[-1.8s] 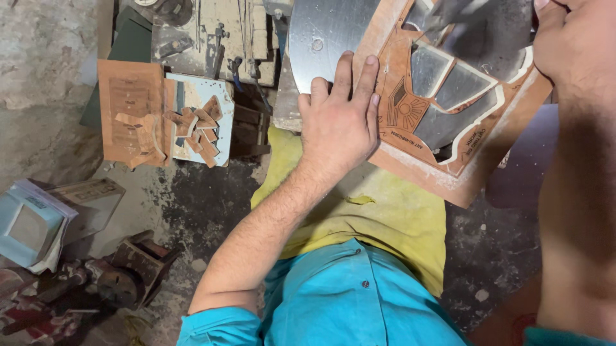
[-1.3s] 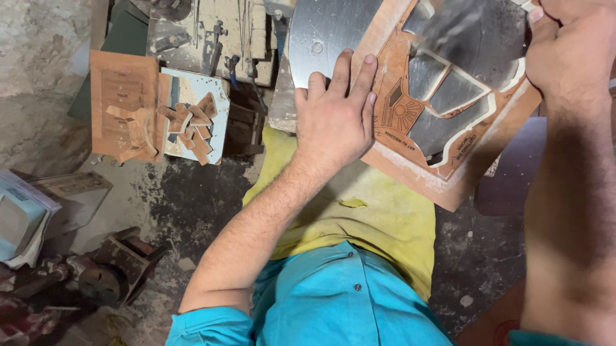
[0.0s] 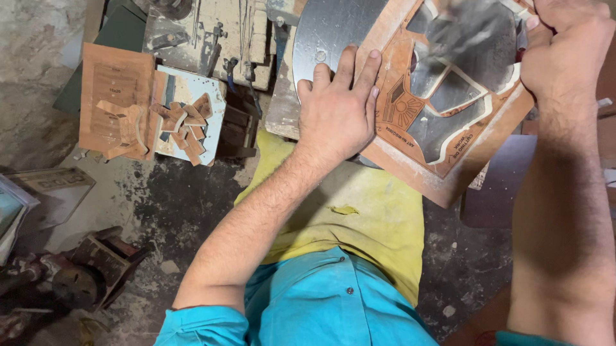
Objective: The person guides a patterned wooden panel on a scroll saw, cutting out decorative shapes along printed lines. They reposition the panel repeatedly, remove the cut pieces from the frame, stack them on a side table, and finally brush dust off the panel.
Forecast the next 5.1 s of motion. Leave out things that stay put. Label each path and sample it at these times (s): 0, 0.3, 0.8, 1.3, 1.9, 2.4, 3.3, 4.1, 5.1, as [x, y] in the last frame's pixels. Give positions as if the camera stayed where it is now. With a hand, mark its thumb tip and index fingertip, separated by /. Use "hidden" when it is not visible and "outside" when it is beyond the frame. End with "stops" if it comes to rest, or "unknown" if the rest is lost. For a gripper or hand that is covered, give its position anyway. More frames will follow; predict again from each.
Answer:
patterned wooden panel with cutouts: [456, 63] [459, 63] [458, 58] [457, 50] [451, 44] [443, 59] [439, 71] [434, 68] [435, 57]
left hand: [370, 94]/[373, 52] [372, 90]/[375, 48] [373, 79]/[379, 40] [377, 63]/[384, 25] [379, 36]/[394, 3] [377, 63]/[382, 18] [387, 32]/outside [391, 20]/outside [399, 1]/outside
right hand: [539, 37]/[533, 15] [540, 37]/[535, 11] [543, 36]/outside [546, 39]/outside [548, 54]/[558, 17] [525, 87]/[538, 58] [505, 111]/[522, 92] [492, 113]/[508, 97] [490, 120]/[507, 101]

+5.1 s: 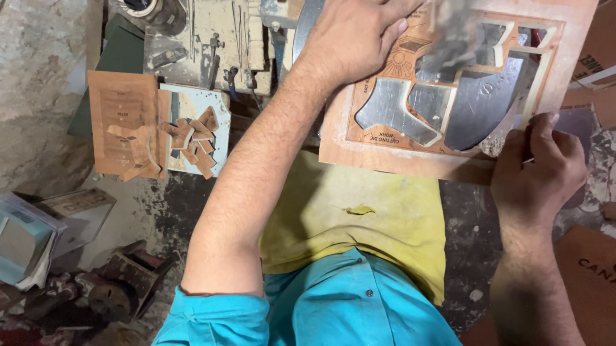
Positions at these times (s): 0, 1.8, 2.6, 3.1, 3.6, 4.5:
patterned wooden panel with cutouts: [452, 77] [437, 79] [412, 52] [400, 65] stops
right hand: [522, 136]/[541, 115] [384, 196]/[420, 155] [472, 95]/[499, 49] [446, 109]/[488, 55] [439, 118]/[486, 60] [444, 112]/[474, 60]

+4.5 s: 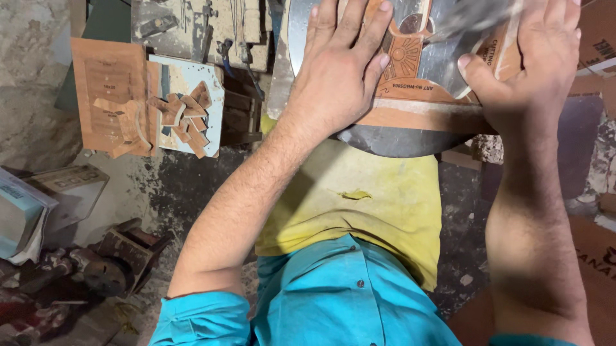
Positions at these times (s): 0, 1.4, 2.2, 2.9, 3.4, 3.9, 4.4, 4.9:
patterned wooden panel with cutouts: [429, 15] [425, 8] [421, 14] [420, 20] [415, 26] [396, 21] [358, 36] [347, 39]
left hand: [383, 59]/[386, 5] [380, 48]/outside [377, 46]/outside [379, 40]/outside [374, 41]/[382, 1] [368, 46]/outside [386, 122]/[380, 74] [407, 145]/[384, 75]
right hand: [472, 73]/[517, 5] [472, 57]/[500, 24] [470, 57]/[492, 29] [480, 56]/[492, 28] [451, 87]/[488, 41] [427, 97]/[461, 59] [480, 56]/[474, 38] [469, 40]/[464, 31]

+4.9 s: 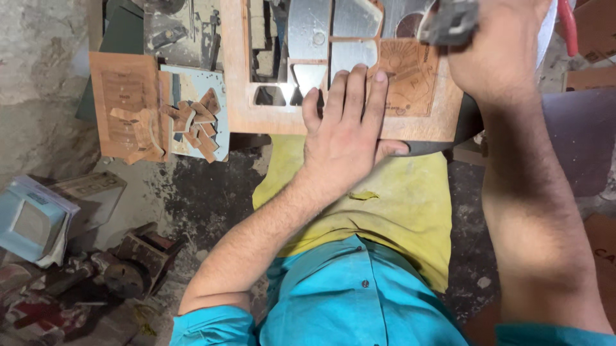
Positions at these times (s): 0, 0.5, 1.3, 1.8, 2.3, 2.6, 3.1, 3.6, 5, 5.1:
patterned wooden panel with cutouts: [342, 40] [336, 51] [340, 43] [342, 42] [346, 45] [347, 51] [350, 46] [361, 51] [356, 55] [354, 54]
left hand: [405, 144]/[378, 75] [396, 147]/[371, 82] [387, 143]/[370, 71] [380, 148]/[370, 73] [365, 151]/[364, 79] [360, 146]/[363, 78] [364, 147]/[367, 77] [362, 139]/[372, 71] [348, 138]/[361, 71] [348, 138]/[361, 72]
right hand: [466, 36]/[460, 27] [462, 48]/[437, 43] [454, 48]/[440, 42] [456, 56]/[460, 27] [439, 70]/[444, 42] [434, 70]/[446, 36] [442, 69]/[463, 29] [444, 70]/[493, 26] [417, 99]/[431, 67] [407, 114]/[418, 88]

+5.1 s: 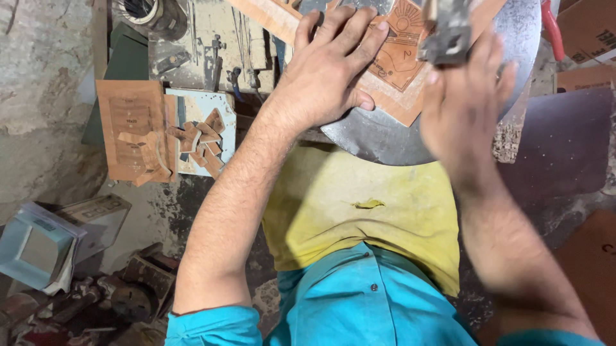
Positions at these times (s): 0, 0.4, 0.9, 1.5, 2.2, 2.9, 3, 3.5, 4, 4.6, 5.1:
patterned wooden panel with cutouts: [373, 5] [360, 10] [334, 7] [308, 13] [291, 38] [284, 69] [282, 63] [280, 54] [289, 52] stops
left hand: [369, 109]/[384, 23] [366, 108]/[377, 21] [365, 111]/[360, 25] [370, 104]/[340, 30] [373, 108]/[330, 44] [357, 21]/[355, 6] [356, 18]/outside [358, 4]/outside outside outside unknown
right hand: [438, 73]/[450, 40] [422, 85]/[440, 43] [418, 75]/[420, 46] [414, 53]/[408, 28] [415, 36]/[404, 33] [403, 30]/[397, 31] [404, 23]/[395, 16] [392, 72]/[411, 18] [404, 60]/[414, 7] [405, 54]/[410, 8] [408, 48]/[416, 3]

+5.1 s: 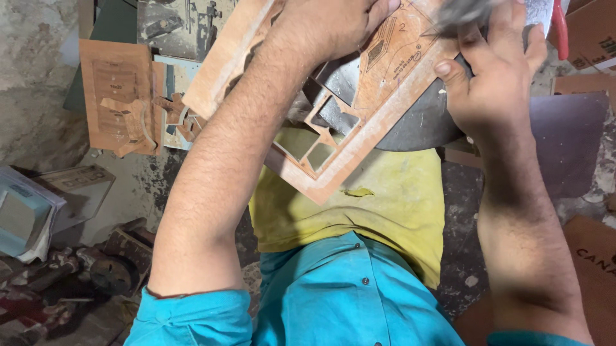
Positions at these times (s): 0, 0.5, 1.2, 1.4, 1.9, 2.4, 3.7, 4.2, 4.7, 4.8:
patterned wooden panel with cutouts: [325, 60] [340, 72] [364, 109] [380, 106] [403, 103] [402, 101] [374, 102] [367, 101] [359, 100] [359, 105]
right hand: [443, 68]/[458, 25] [450, 48]/[451, 19] [463, 26]/[449, 29] [460, 19]/[452, 20] [461, 26]/[466, 4] [465, 22]/[469, 5] [477, 33]/[465, 31] [461, 48]/[440, 56] [459, 60]/[451, 55] [462, 63]/[454, 55]

